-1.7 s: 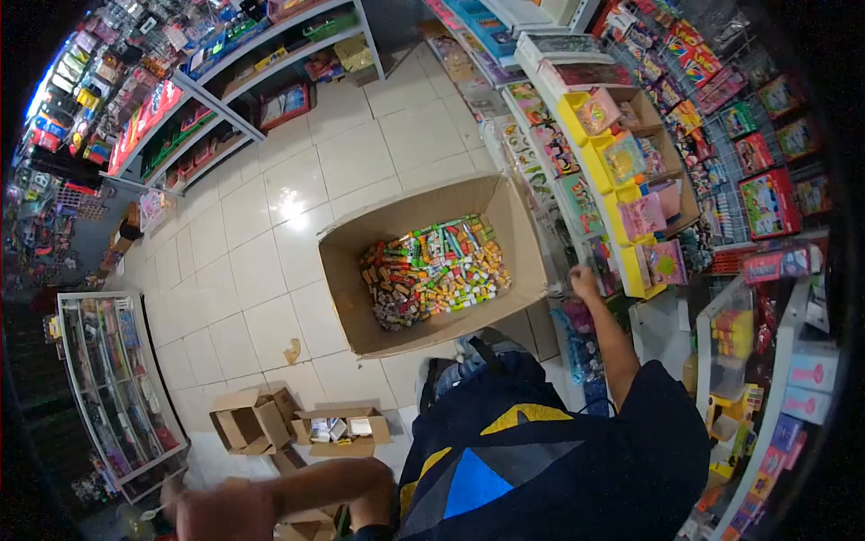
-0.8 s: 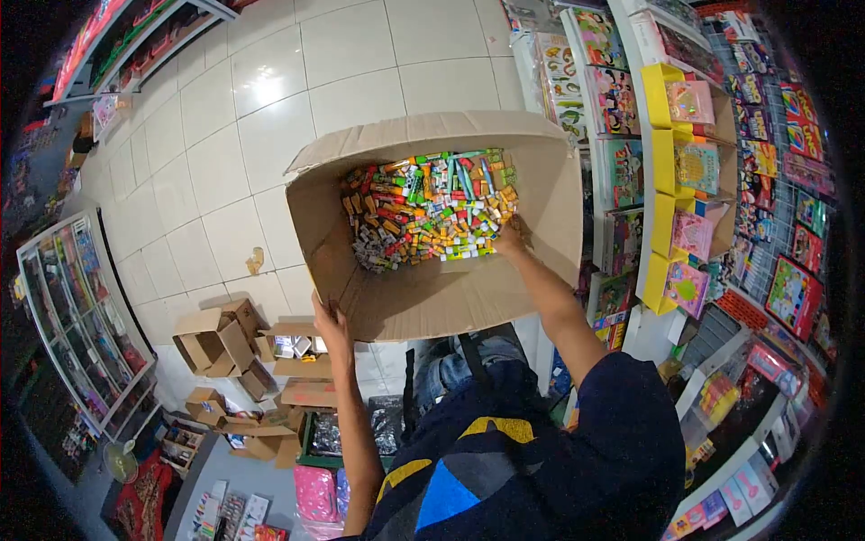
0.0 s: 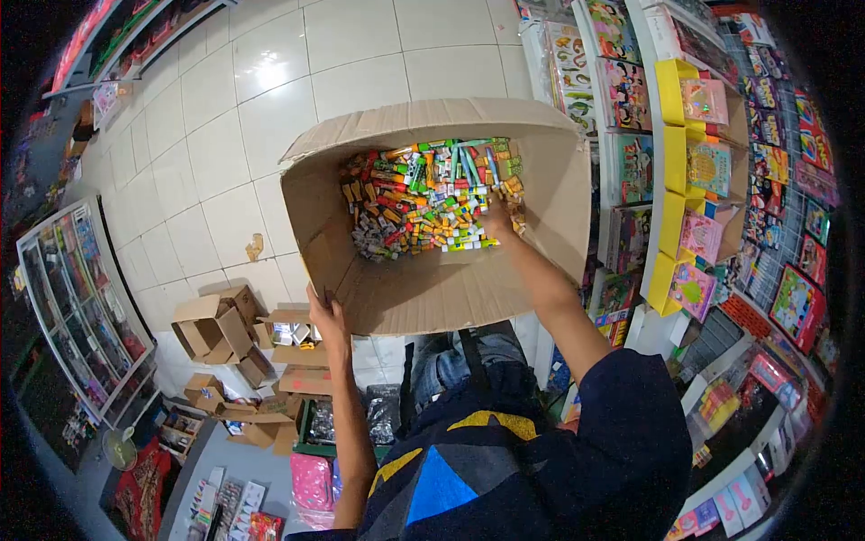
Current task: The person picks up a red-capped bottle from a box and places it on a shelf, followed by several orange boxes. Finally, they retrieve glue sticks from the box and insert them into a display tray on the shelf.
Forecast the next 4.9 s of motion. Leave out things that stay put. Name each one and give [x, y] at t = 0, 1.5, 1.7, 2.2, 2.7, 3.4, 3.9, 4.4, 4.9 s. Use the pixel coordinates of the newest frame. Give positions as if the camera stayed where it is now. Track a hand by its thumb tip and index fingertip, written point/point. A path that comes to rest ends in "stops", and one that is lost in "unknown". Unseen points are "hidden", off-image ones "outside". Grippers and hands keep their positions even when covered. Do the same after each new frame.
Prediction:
yellow-green glue stick with white cap: hidden hidden hidden [470, 213] [461, 300] [511, 402] [518, 461] [539, 498] [546, 514]
yellow-green glue stick with white cap: hidden hidden hidden [451, 214] [427, 309] [454, 355] [518, 420] [538, 467] [547, 496]
left hand: [329, 297]/[314, 281] [329, 300]/[311, 281] [327, 299]/[312, 280] [330, 298]/[316, 281] [421, 343]/[409, 318] [469, 373]/[467, 348] [514, 433]/[514, 426] [530, 473]/[529, 469] [540, 500]/[536, 497]
right hand: [475, 214]/[489, 193] [456, 202]/[479, 196] [455, 205]/[475, 192] [447, 219]/[461, 210] [424, 298]/[439, 275] [517, 383]/[506, 375] [509, 450]/[525, 439] [544, 494]/[552, 486] [550, 510]/[557, 504]

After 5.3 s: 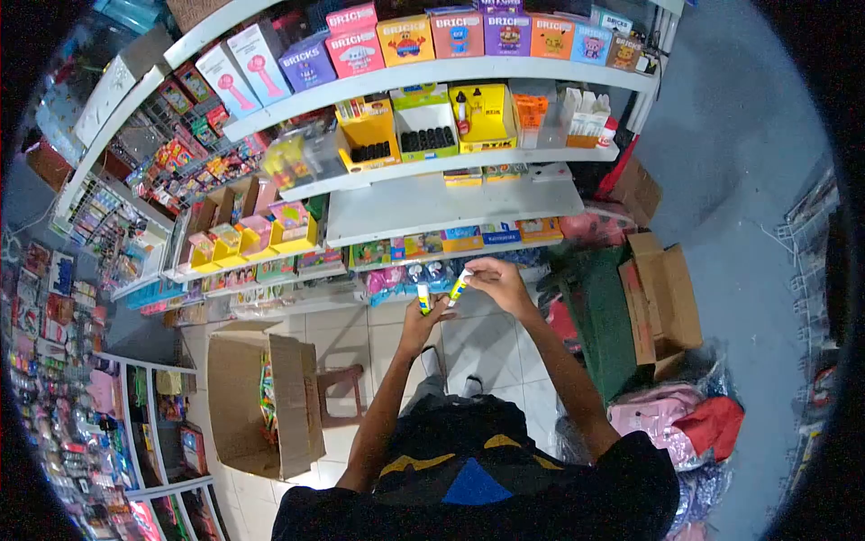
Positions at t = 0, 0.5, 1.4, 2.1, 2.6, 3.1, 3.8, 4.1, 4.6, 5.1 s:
yellow-green glue stick with white cap: [459, 285] [425, 134] [404, 118] stops
yellow-green glue stick with white cap: [423, 299] [404, 192] [410, 172] [411, 172] [410, 172] [409, 160] [432, 124] [437, 114] stops
left hand: [443, 298]/[438, 308] [411, 198]/[405, 170] [415, 179]/[413, 147] [414, 181]/[413, 146] [415, 179]/[411, 146] [420, 160]/[409, 136] [436, 158]/[422, 133] [434, 174]/[426, 145] stops
right hand: [469, 278]/[468, 265] [428, 130]/[431, 117] [402, 117]/[399, 109] [404, 114]/[402, 110] [403, 117]/[397, 111] [414, 135]/[413, 132] [439, 119]/[436, 109] [441, 111]/[436, 104] [443, 110]/[438, 104] [445, 109]/[443, 102]

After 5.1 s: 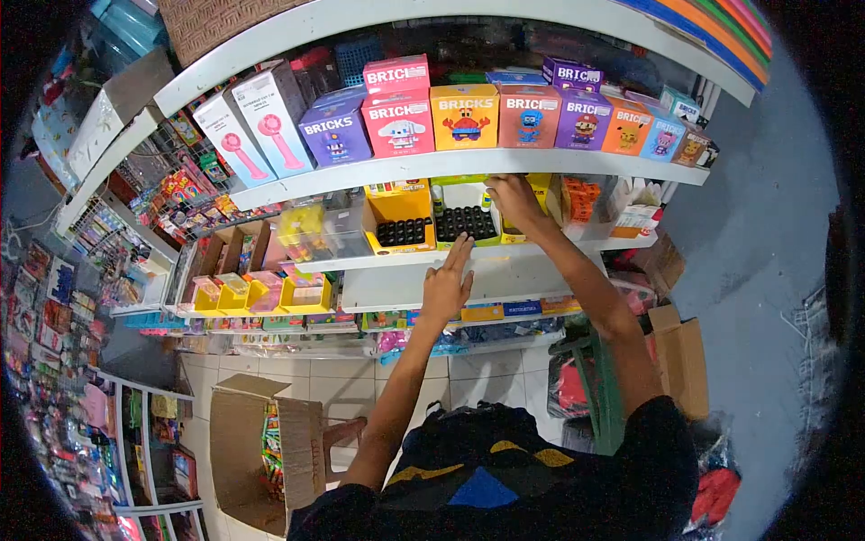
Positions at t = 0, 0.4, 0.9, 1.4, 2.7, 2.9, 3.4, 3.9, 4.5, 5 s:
left hand: [469, 276]/[469, 240] [468, 275]/[469, 240] [474, 254]/[478, 236] [473, 251]/[473, 242] [471, 250]/[471, 242] [472, 251]/[473, 241] [461, 277]/[457, 256] [412, 498]/[407, 498] [417, 513]/[419, 514] [403, 540]/outside
right hand: [491, 193]/[488, 184] [485, 193]/[482, 188] [505, 222]/[505, 217] [533, 298]/[534, 293] [490, 195]/[490, 195] [492, 198]/[491, 193] [522, 361]/[525, 356] [553, 446]/[555, 447] [422, 354]/[422, 354] [400, 415]/[404, 415]

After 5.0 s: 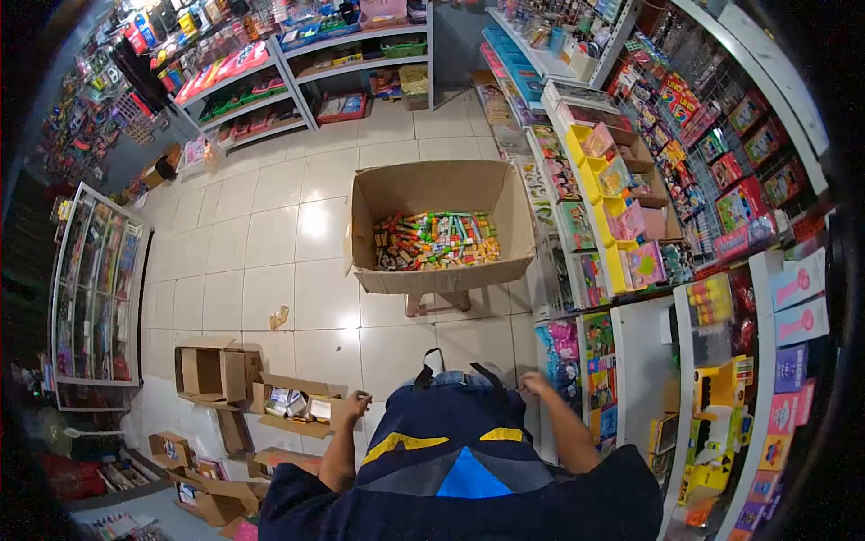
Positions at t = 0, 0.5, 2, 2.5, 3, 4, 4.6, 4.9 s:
yellow-green glue stick with white cap: hidden hidden hidden hidden hidden [446, 231] [487, 265] [509, 300]
yellow-green glue stick with white cap: hidden hidden hidden hidden hidden [435, 232] [468, 270] [475, 291]
left hand: [372, 393]/[365, 391] [400, 284]/[397, 253] [404, 269]/[411, 262] [402, 271]/[410, 262] [403, 270]/[411, 263] [425, 228]/[422, 223] [464, 252]/[468, 246] [487, 275]/[497, 278]
right hand: [519, 378]/[517, 380] [526, 227]/[522, 234] [464, 250]/[463, 242] [465, 246]/[463, 238] [463, 252]/[466, 244] [444, 242]/[445, 230] [475, 272]/[475, 267] [504, 306]/[511, 307]

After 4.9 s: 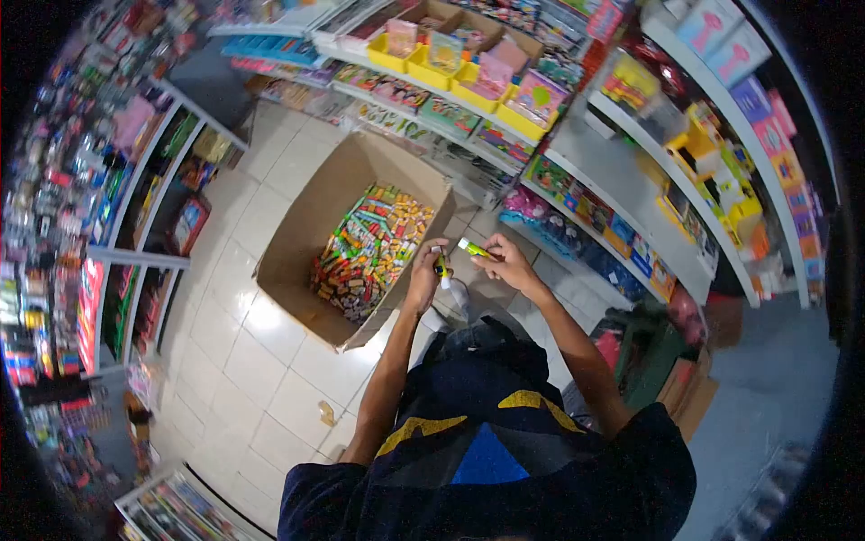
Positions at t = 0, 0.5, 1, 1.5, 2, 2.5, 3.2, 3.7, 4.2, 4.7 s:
yellow-green glue stick with white cap: [474, 249] [573, 252] [673, 258] [744, 193] [728, 176] stops
yellow-green glue stick with white cap: [442, 272] [542, 252] [644, 250] hidden hidden hidden hidden hidden [712, 213] [731, 223]
left hand: [438, 249]/[447, 242] [560, 260]/[560, 253] [657, 261]/[655, 251] [713, 226]/[724, 201] [708, 219]/[719, 195] [704, 219]/[719, 196] [703, 218]/[718, 195] [702, 217]/[716, 195] [715, 179]/[715, 196] [727, 212]/[726, 216]
right hand: [476, 258]/[481, 250] [585, 256]/[585, 246] [681, 262]/[683, 255] [747, 198]/[749, 191] [729, 176]/[733, 169] [728, 171]/[732, 170] [727, 168]/[730, 171] [726, 171]/[730, 172] [731, 221]/[729, 211] [737, 237]/[739, 226]

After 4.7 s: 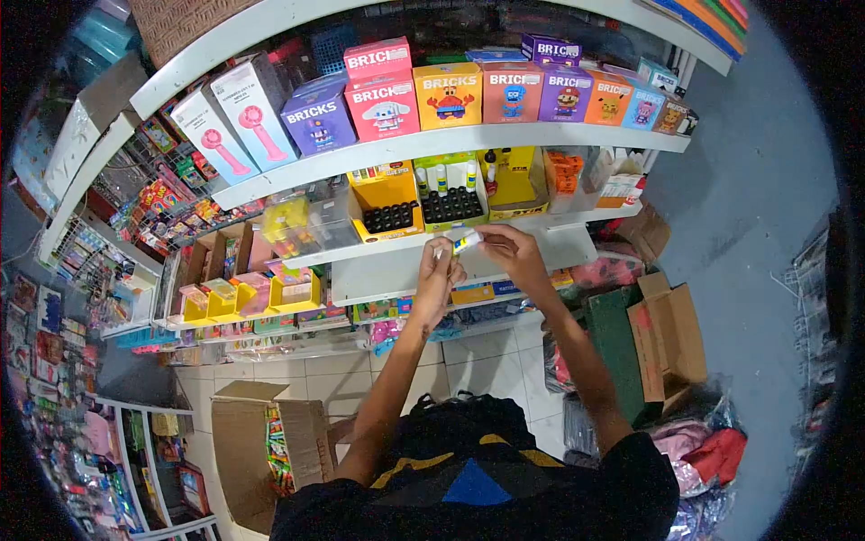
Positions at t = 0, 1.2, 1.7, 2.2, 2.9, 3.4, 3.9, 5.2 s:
yellow-green glue stick with white cap: [465, 242] [453, 178] [453, 181] [452, 180] [450, 177] hidden hidden hidden
left hand: [443, 244]/[451, 245] [452, 253]/[443, 219] [451, 256]/[446, 219] [450, 255]/[445, 218] [434, 287]/[425, 260] [394, 498]/[392, 504] [369, 511]/[353, 518] [299, 523]/[295, 522]
right hand: [481, 250]/[478, 231] [454, 175]/[451, 166] [453, 174]/[451, 168] [453, 173]/[454, 172] [454, 290]/[453, 282] [540, 416]/[541, 416] [396, 377]/[400, 376] [294, 441]/[295, 440]

